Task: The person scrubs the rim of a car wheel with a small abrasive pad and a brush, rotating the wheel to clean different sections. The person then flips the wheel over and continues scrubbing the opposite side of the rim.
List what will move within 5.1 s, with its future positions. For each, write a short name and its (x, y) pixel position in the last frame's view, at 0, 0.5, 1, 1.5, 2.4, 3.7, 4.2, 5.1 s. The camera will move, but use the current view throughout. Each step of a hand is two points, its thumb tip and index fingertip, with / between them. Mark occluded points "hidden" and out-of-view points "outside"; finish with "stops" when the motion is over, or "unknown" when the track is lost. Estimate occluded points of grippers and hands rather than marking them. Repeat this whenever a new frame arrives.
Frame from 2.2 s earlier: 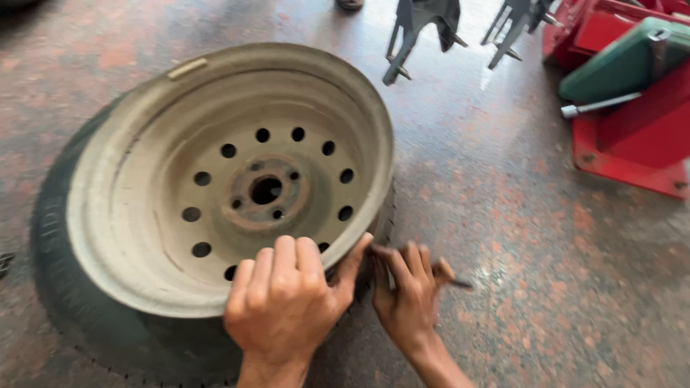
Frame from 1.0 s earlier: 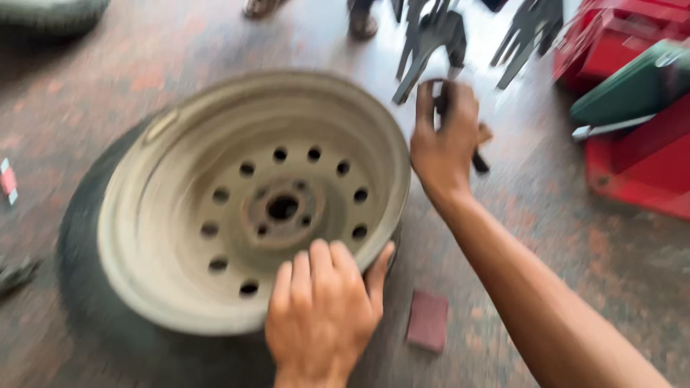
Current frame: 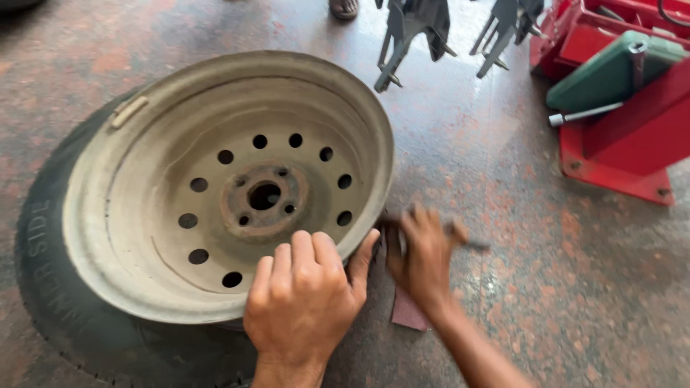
steel wheel rim: (234, 189) (242, 191) (243, 184) (243, 192) (251, 188) (245, 186) stops
black-handled knife: (437, 234) (431, 247) (446, 201) (434, 269) (452, 238) (440, 231) (443, 246) (442, 222)
left hand: (375, 235)/(323, 272) (375, 233)/(324, 272) (376, 240)/(323, 278) (361, 253)/(315, 271) (385, 237)/(329, 276) (379, 233)/(326, 279) stops
right hand: (391, 230)/(385, 223) (389, 242)/(384, 235) (397, 200)/(398, 199) (384, 265)/(388, 261) (401, 229)/(399, 224) (394, 221)/(392, 217) (389, 244)/(391, 242) (396, 226)/(396, 220)

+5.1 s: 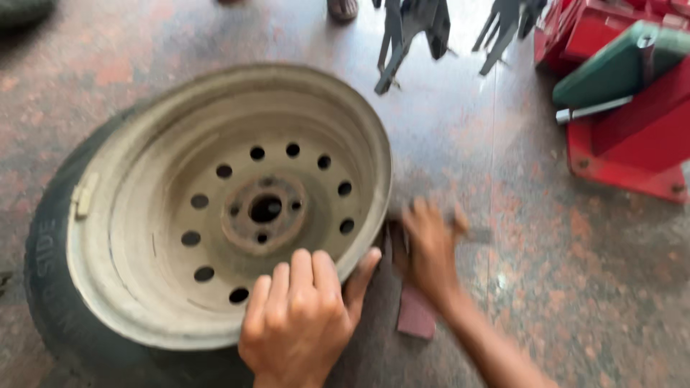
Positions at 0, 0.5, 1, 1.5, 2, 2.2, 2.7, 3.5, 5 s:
steel wheel rim: (234, 206) (233, 215) (238, 201) (243, 192) (242, 204) (244, 188) (235, 199) (249, 203) (225, 200)
black-handled knife: (441, 226) (443, 282) (452, 132) (453, 220) (443, 248) (447, 196) (428, 219) (446, 257) (447, 232)
left hand: (373, 244)/(321, 287) (359, 269)/(307, 292) (359, 275)/(305, 299) (376, 234)/(326, 274) (374, 239)/(327, 275) (376, 241)/(329, 280) (370, 242)/(325, 286) (378, 243)/(330, 284) (336, 255)/(303, 277)
right hand: (395, 231)/(394, 225) (389, 267)/(389, 266) (405, 84)/(403, 79) (402, 218)/(400, 215) (398, 228)/(404, 213) (402, 207)/(404, 199) (393, 226)/(392, 220) (400, 242)/(403, 232) (396, 216)/(396, 211)

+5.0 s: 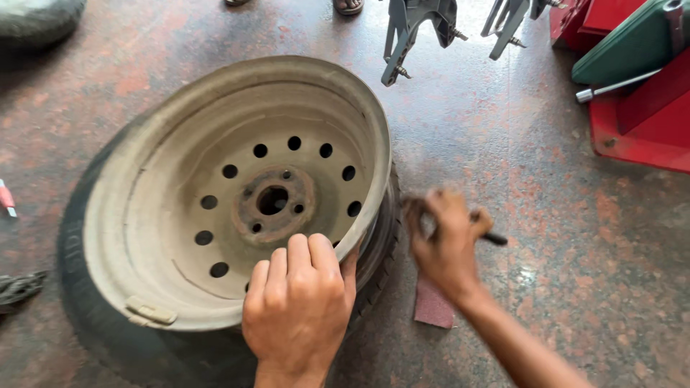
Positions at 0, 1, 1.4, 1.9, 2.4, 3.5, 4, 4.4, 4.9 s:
black-handled knife: (458, 222) (438, 217) (436, 217) (453, 227) (446, 231) (448, 231) (449, 207) (450, 191) (451, 183)
left hand: (349, 246)/(318, 266) (351, 247)/(323, 272) (351, 240)/(323, 274) (360, 238)/(330, 267) (358, 244)/(327, 267) (351, 242)/(316, 267) (350, 241)/(316, 267) (353, 243)/(320, 270) (365, 255)/(335, 268)
right hand: (407, 209)/(407, 204) (407, 218)/(403, 211) (397, 221)/(395, 219) (402, 223)/(403, 219) (403, 233)/(403, 228) (403, 228)/(399, 217) (399, 213)/(396, 210) (398, 200)/(400, 200) (407, 195)/(409, 189)

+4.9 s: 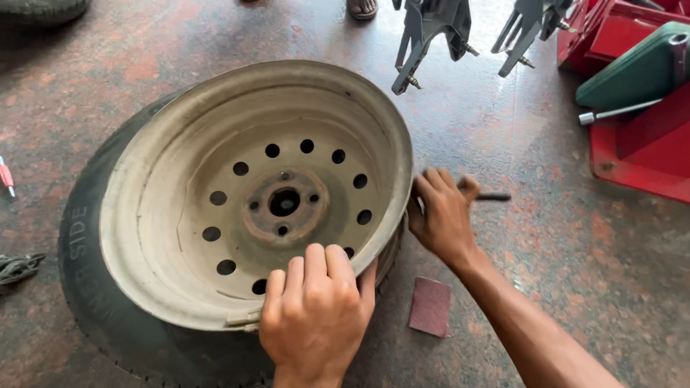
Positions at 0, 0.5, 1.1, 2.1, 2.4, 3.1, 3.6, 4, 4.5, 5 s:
steel wheel rim: (260, 197) (258, 218) (256, 187) (254, 197) (254, 197) (251, 223) (257, 200) (255, 203) (245, 195) (258, 199)
black-handled knife: (461, 195) (453, 292) (507, 311) (514, 306) stops
maroon sandpaper with blue backing: (430, 307) (430, 307) (430, 307) (424, 313) (457, 296) (433, 301) (415, 297) (403, 285) (411, 215) (398, 268)
left hand: (372, 266)/(342, 278) (351, 304)/(313, 312) (359, 256)/(326, 264) (404, 319)/(402, 295) (445, 343)/(433, 301) (348, 308)/(330, 294) (356, 271)/(329, 265) (385, 282)/(343, 284) (381, 273)/(342, 272) (373, 228)/(332, 245)
right hand: (416, 204)/(419, 199) (406, 273)/(410, 261) (471, 292)/(473, 275) (476, 342)/(464, 286) (450, 303)/(447, 288) (440, 274)/(435, 274) (414, 282)/(420, 287) (391, 263)/(399, 265) (401, 206)/(410, 207) (385, 252)/(397, 262)

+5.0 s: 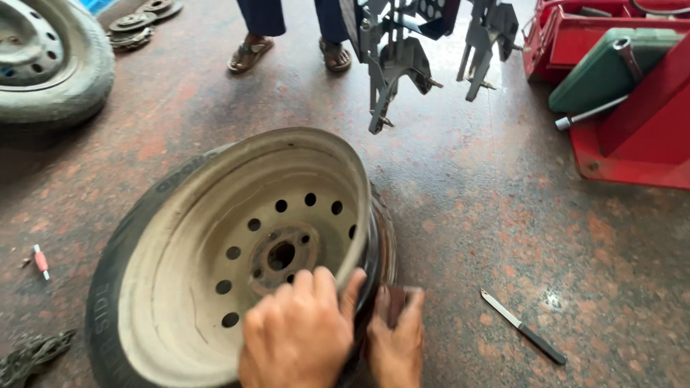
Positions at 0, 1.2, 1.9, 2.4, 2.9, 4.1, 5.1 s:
steel wheel rim: (256, 257) (254, 200) (292, 218) (263, 219) (261, 237) (283, 243) (229, 323)
maroon sandpaper with blue backing: (397, 304) (344, 121) (377, 137) (390, 234) (395, 210) (320, 123) (228, 211)
left hand: (358, 274)/(324, 294) (123, 215)/(185, 246) (242, 248)/(269, 260) (194, 185)/(210, 208) (206, 214)/(219, 233) (270, 375)/outside (103, 379)/outside
right hand: (382, 290)/(397, 297) (290, 126)/(311, 114) (325, 153)/(346, 140) (334, 233)/(348, 222) (330, 216)/(343, 217) (254, 150)/(275, 135) (188, 253)/(209, 237)

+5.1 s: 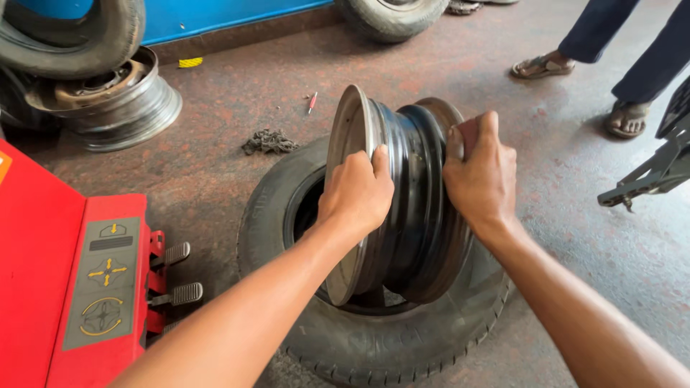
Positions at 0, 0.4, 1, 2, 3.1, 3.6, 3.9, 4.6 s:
steel wheel rim: (399, 199) (389, 185) (370, 186) (365, 191) (365, 182) (369, 186) (366, 187) (375, 194)
maroon sandpaper with blue backing: (469, 137) (466, 139) (456, 121) (475, 204) (463, 208) (470, 192) (466, 219) (474, 157)
left hand: (383, 146)/(372, 177) (385, 148)/(379, 178) (387, 158)/(386, 181) (389, 162)/(386, 186) (384, 155)/(383, 176) (387, 158)/(382, 182) (386, 159)/(375, 171) (387, 176)/(379, 128)
right hand: (454, 130)/(470, 131) (451, 126)/(465, 126) (449, 132)/(465, 121) (454, 188)/(469, 187) (450, 184)/(462, 194) (453, 173)/(466, 182) (446, 197)/(460, 206) (453, 150)/(466, 153)

